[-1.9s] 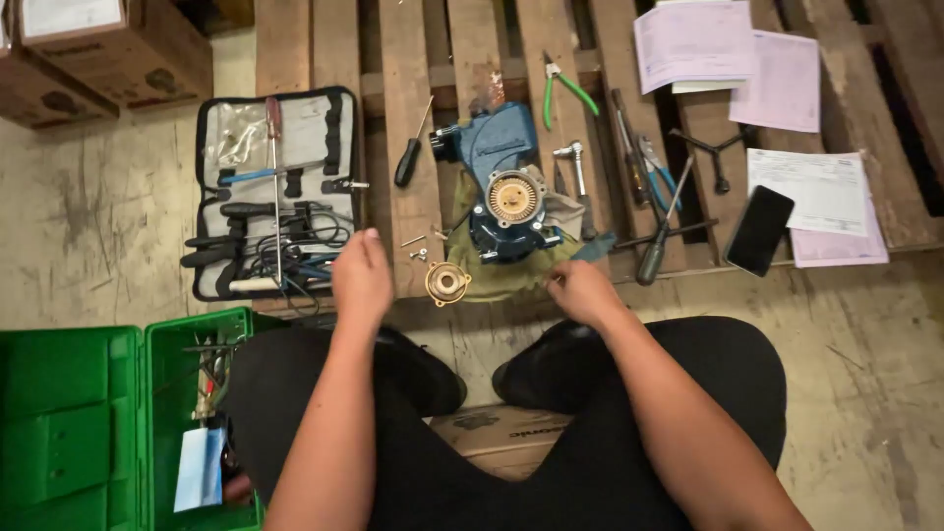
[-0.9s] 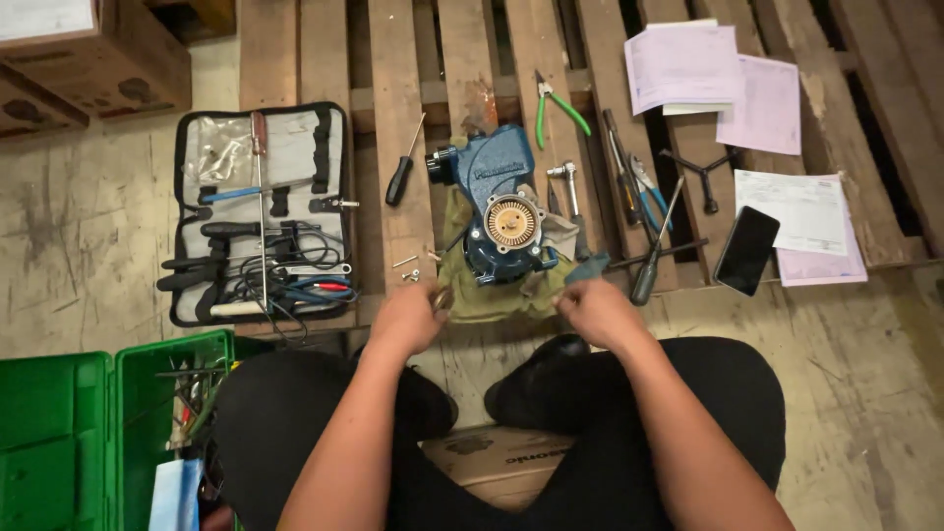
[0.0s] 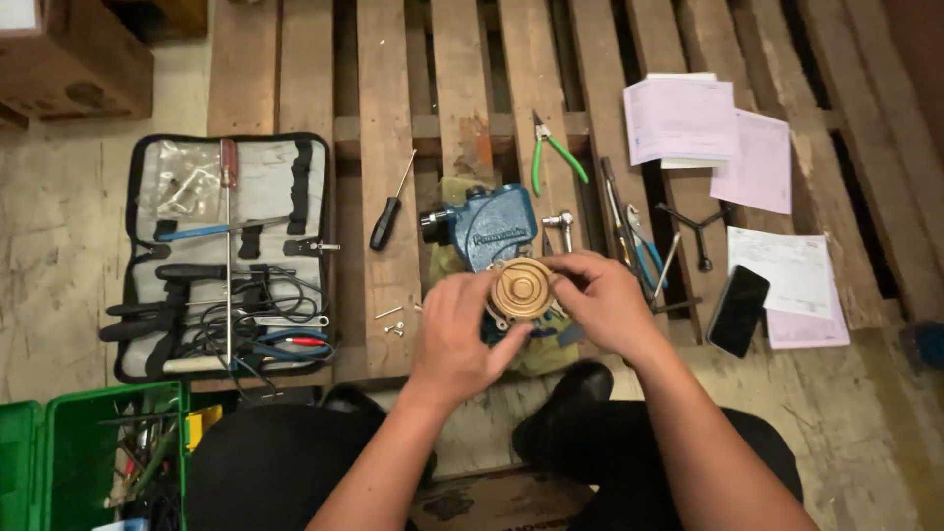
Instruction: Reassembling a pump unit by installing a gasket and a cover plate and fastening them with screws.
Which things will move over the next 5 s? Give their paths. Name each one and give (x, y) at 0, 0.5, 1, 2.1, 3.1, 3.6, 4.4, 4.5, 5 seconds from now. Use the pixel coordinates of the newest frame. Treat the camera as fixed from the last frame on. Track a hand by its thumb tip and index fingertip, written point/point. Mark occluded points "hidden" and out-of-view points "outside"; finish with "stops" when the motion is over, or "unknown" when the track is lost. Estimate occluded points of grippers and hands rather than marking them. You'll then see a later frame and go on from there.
left hand: (531, 324)/(502, 270) (519, 330)/(482, 256) (513, 331)/(490, 257) (513, 338)/(490, 259) (504, 337)/(492, 257) stops

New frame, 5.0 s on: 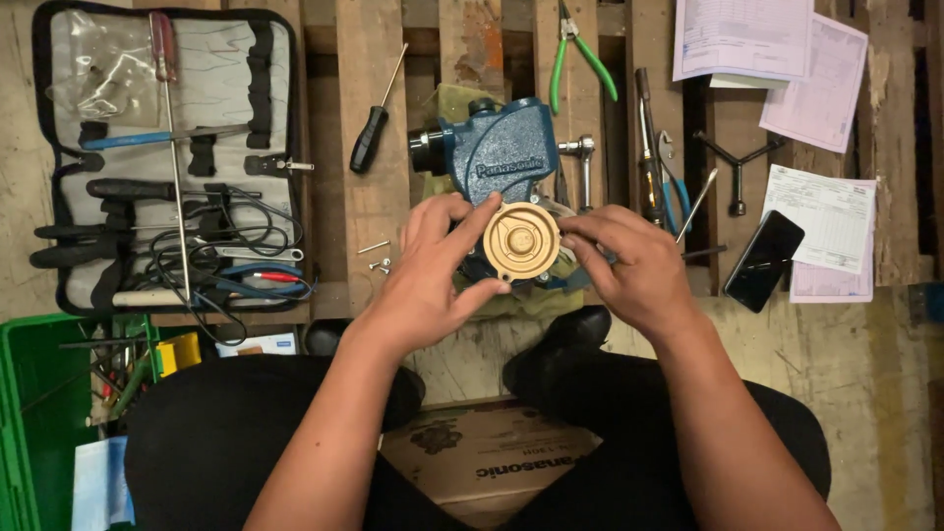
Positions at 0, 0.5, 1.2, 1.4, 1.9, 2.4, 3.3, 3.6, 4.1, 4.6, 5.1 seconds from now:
left hand: (504, 291)/(497, 200) (510, 292)/(499, 197) (506, 290)/(498, 198) (508, 291)/(497, 200) (503, 291)/(499, 198) (503, 292)/(497, 202) (525, 304)/(500, 195) (527, 291)/(478, 193) (522, 295)/(497, 200) (506, 294)/(487, 179) (349, 288)/(366, 265)

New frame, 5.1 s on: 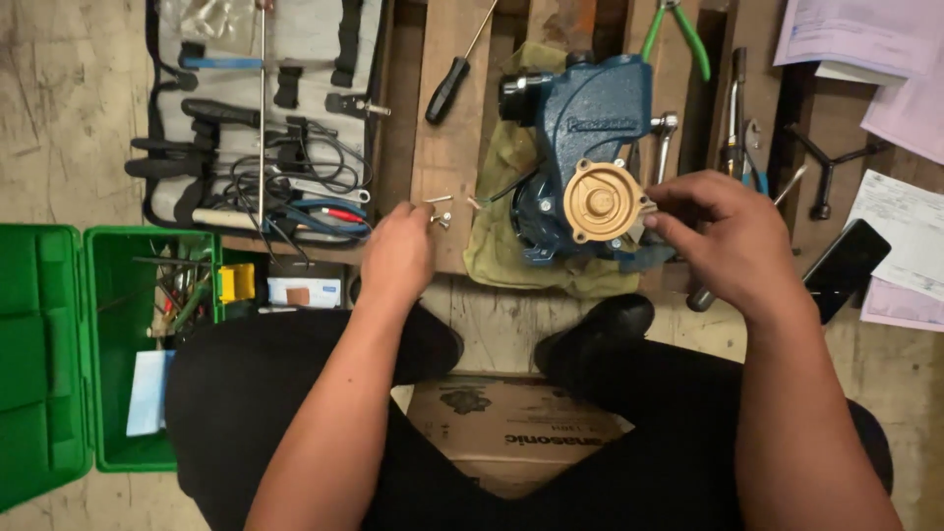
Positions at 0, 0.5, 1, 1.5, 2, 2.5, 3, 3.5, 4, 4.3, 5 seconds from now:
short silver screw: (434, 220) (514, 217) (651, 213) (671, 193) (639, 205) (637, 209) (632, 210) (632, 209) (637, 207) (635, 201) hidden
left hand: (411, 238)/(428, 219) (429, 231)/(425, 225) (661, 224)/(653, 209) (623, 238)/(636, 158) (610, 254)/(618, 171) (609, 257)/(617, 173) (607, 256)/(618, 168) (588, 264)/(620, 155) (441, 227)/(440, 215) (440, 229)/(436, 215) (438, 223)/(447, 217)
right hand: (647, 218)/(651, 195) (692, 201)/(695, 182) (650, 238)/(661, 205) (672, 204)/(674, 180) (643, 206)/(639, 191) (641, 206)/(643, 196) (630, 203)/(635, 190) (628, 202)/(640, 181) (635, 205)/(638, 191) (630, 208)/(645, 202) (623, 194)/(654, 217)

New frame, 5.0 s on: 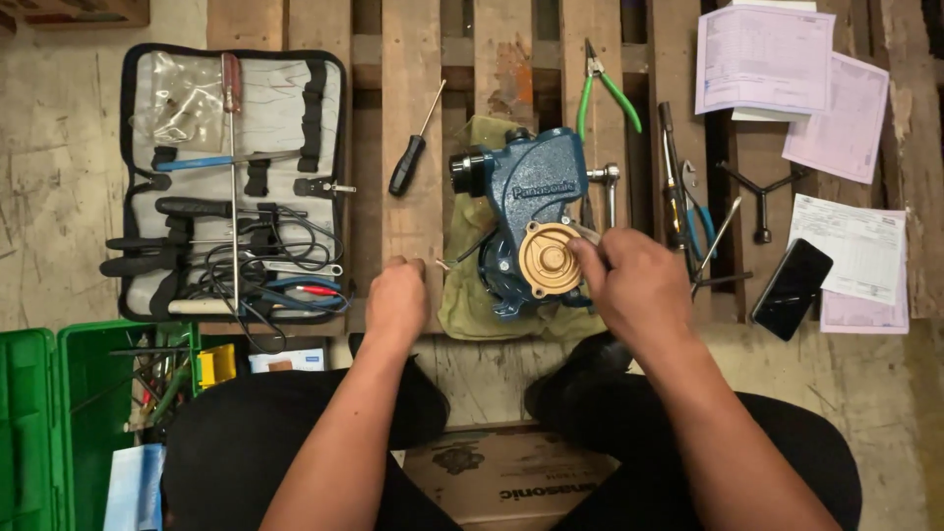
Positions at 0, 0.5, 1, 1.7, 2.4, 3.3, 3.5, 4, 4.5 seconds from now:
short silver screw: hidden hidden (499, 235) (537, 229) stops
left hand: (410, 286)/(419, 279) (413, 285)/(422, 280) (495, 239)/(501, 226) (535, 235)/(541, 221) (537, 231)/(544, 226) (536, 229)/(542, 222) (544, 235)/(545, 223) (534, 232)/(544, 226) (540, 229)/(549, 209)
right hand: (574, 247)/(606, 265) (576, 247)/(606, 265) (581, 247)/(607, 262) (593, 268)/(586, 249) (592, 257)/(601, 254) (586, 254)/(592, 237) (586, 256)/(594, 251) (588, 254)/(584, 246) (589, 257)/(595, 243)

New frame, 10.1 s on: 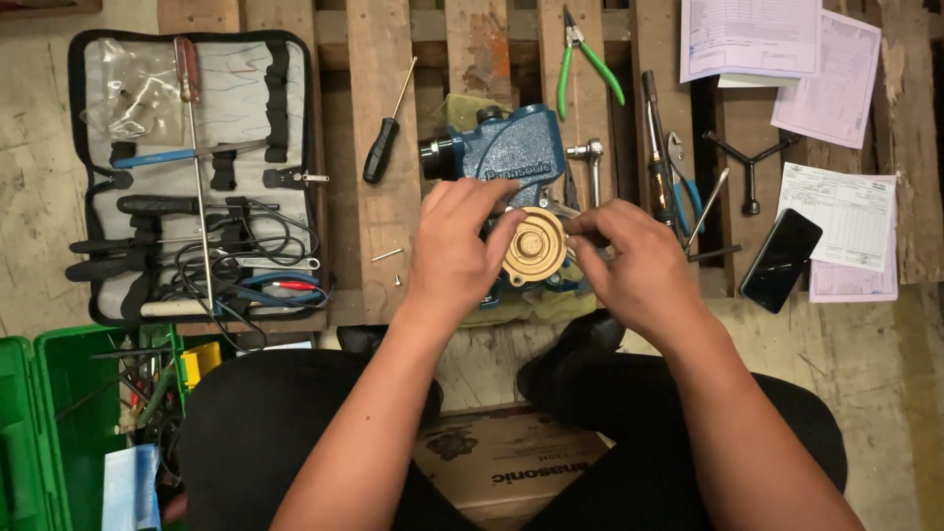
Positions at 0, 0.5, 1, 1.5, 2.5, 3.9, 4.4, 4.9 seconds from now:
left hand: (521, 213)/(516, 186) (518, 212)/(516, 183) (512, 211)/(517, 182) (514, 213)/(516, 181) (512, 212)/(521, 191) (515, 211)/(512, 179) (454, 197)/(472, 166) (392, 299)/(387, 265)

